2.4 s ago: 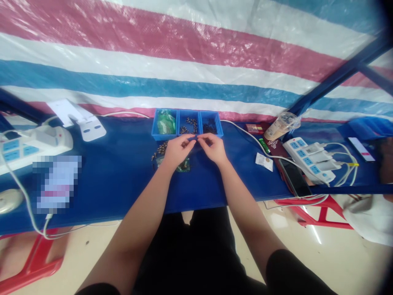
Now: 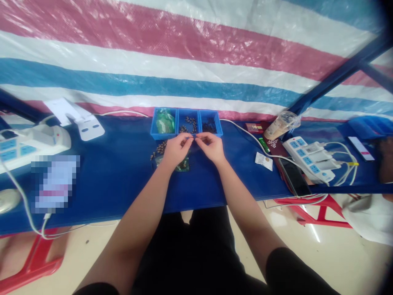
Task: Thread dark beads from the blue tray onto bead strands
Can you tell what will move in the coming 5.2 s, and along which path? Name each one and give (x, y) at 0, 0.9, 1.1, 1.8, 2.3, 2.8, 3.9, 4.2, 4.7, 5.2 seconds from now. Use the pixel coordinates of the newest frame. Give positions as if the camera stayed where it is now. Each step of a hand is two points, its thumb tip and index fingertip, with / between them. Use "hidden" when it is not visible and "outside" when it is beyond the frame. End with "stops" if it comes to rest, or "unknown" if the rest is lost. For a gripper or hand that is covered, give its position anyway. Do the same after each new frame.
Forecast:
right hand: (196, 139)/(196, 136) (195, 140)/(195, 136) (196, 140)/(196, 134) (195, 139)/(195, 136) (196, 139)/(195, 136) (194, 140)/(194, 136) (195, 138)/(197, 131) (196, 138)/(199, 130) (196, 137)/(196, 135) (203, 132)/(203, 132)

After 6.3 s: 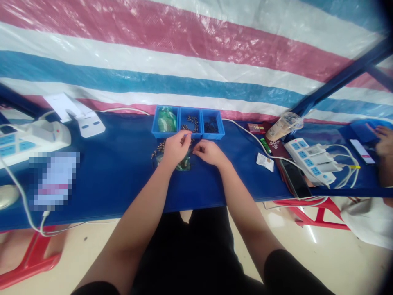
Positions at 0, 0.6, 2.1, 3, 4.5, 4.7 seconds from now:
right hand: (194, 152)/(194, 153) (200, 136)/(201, 135) (197, 138)/(199, 135) (198, 138)/(198, 135) (213, 131)/(212, 131) (212, 131)/(211, 130)

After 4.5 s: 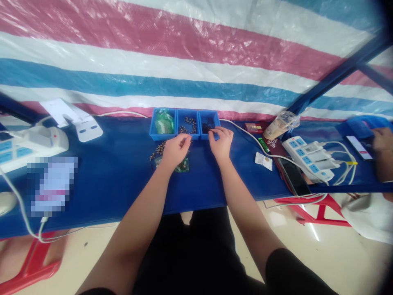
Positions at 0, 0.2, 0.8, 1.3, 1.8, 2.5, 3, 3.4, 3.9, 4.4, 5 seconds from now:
right hand: (211, 132)/(210, 132) (209, 132)/(209, 130) (185, 163)/(183, 158) (185, 163)/(184, 162) (184, 163)/(182, 162) (192, 145)/(194, 143) (194, 142)/(193, 139) (193, 140)/(192, 137) stops

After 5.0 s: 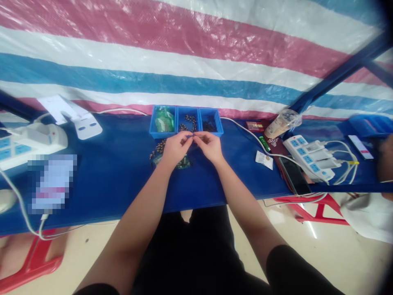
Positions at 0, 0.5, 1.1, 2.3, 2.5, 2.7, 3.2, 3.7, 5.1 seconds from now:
right hand: (193, 138)/(194, 135) (194, 138)/(193, 135) (196, 136)/(195, 133) (194, 138)/(194, 134) (194, 138)/(193, 135) (194, 137)/(193, 136) (193, 138)/(191, 139) (194, 136)/(193, 135) (189, 153)/(190, 152)

